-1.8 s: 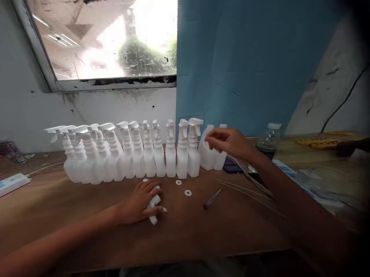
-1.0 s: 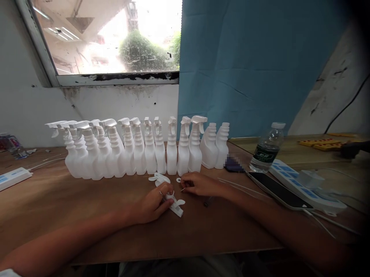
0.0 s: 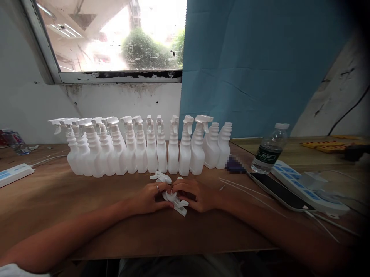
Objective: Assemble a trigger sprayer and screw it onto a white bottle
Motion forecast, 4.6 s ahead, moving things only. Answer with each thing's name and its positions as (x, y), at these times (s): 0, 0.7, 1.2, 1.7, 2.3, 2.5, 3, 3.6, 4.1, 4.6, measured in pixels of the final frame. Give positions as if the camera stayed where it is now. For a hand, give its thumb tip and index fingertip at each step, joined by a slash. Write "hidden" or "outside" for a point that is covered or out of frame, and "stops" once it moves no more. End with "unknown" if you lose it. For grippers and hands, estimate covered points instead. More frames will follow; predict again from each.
thin plastic dip tube: (245, 187) (245, 187) (245, 187) (245, 187) (233, 182) (222, 172) (197, 172) (189, 166) (180, 172) (174, 170)
left hand: (172, 206)/(170, 196) (172, 205)/(171, 198) (172, 204)/(170, 198) (173, 204)/(171, 195) (173, 205)/(174, 189) (174, 205)/(175, 194) (175, 205)/(175, 195) (175, 205)/(177, 196) (176, 206)/(178, 194) (177, 206)/(171, 199)
right hand: (182, 198)/(173, 195) (179, 211)/(174, 199) (179, 205)/(174, 201) unknown

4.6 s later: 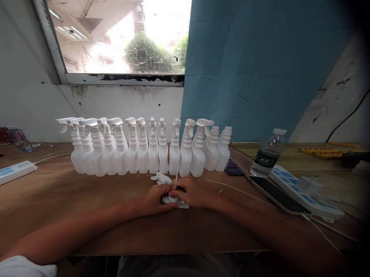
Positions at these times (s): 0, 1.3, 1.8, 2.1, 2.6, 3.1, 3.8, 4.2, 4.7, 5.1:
white trigger sprayer head: (175, 200) (302, 186) (296, 156) (292, 131) (281, 75) (295, 73) (302, 70) (229, 99) (181, 137) (171, 136)
thin plastic dip tube: (177, 171) (311, 137) (280, 131) (261, 127) (228, 121) (218, 122) (219, 124) (199, 132) hidden hidden
white plastic bottle: (211, 152) (213, 153) (227, 182) (144, 168) (140, 157) (137, 159) (139, 160) (165, 172) (176, 180) (172, 179)
left hand: (177, 207)/(171, 201) (232, 139)/(220, 133) (252, 160)/(265, 141) (166, 157)/(177, 135) (153, 157)/(169, 144) (151, 156)/(168, 142) (154, 159)/(173, 143) (174, 167)/(178, 159) (181, 175)/(175, 161) (167, 135)/(167, 127)
right hand: (170, 194)/(177, 198) (289, 185)/(308, 185) unknown

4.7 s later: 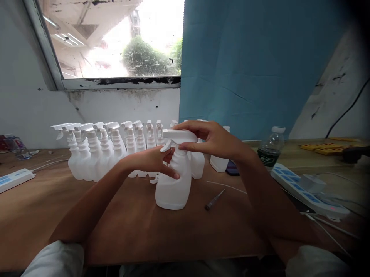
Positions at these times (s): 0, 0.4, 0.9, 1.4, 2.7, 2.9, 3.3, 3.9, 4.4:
white trigger sprayer head: (178, 139) (168, 138) (170, 139) (169, 140) (169, 141) (169, 141) (169, 142) (180, 142) (243, 113)
white plastic bottle: (174, 183) (170, 182) (169, 184) (168, 185) (169, 188) (169, 189) (169, 190) (181, 190) (227, 159)
left hand: (180, 178)/(174, 163) (164, 137)/(164, 129) (162, 137)/(162, 136) (162, 138)/(162, 136) (162, 139)/(157, 139) (161, 140)/(157, 139) (159, 139)/(160, 137) (119, 117)/(124, 115) (132, 147)/(138, 144)
right hand: (181, 147)/(171, 133) (166, 148)/(167, 138) (171, 150)/(163, 152) (168, 150)/(163, 155) (167, 152)/(162, 156) (167, 152)/(163, 159) (161, 161)/(157, 159) (179, 166)/(171, 155) (240, 124)/(232, 112)

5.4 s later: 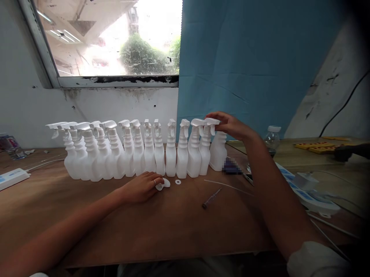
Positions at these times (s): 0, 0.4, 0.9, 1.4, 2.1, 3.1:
white trigger sprayer head: (162, 184) (168, 192) stops
small white washer: (178, 182) (178, 182) (177, 181) (169, 188) hidden hidden
left hand: (158, 189)/(164, 186) (167, 196)/(171, 188) (168, 196)/(172, 188) (169, 200)/(171, 188) (169, 202)/(171, 192) (168, 202)/(170, 189)
right hand: (210, 127)/(207, 118) (203, 128)/(198, 130) (181, 182)/(180, 183) (179, 189)/(168, 190) (174, 195)/(173, 195) unknown

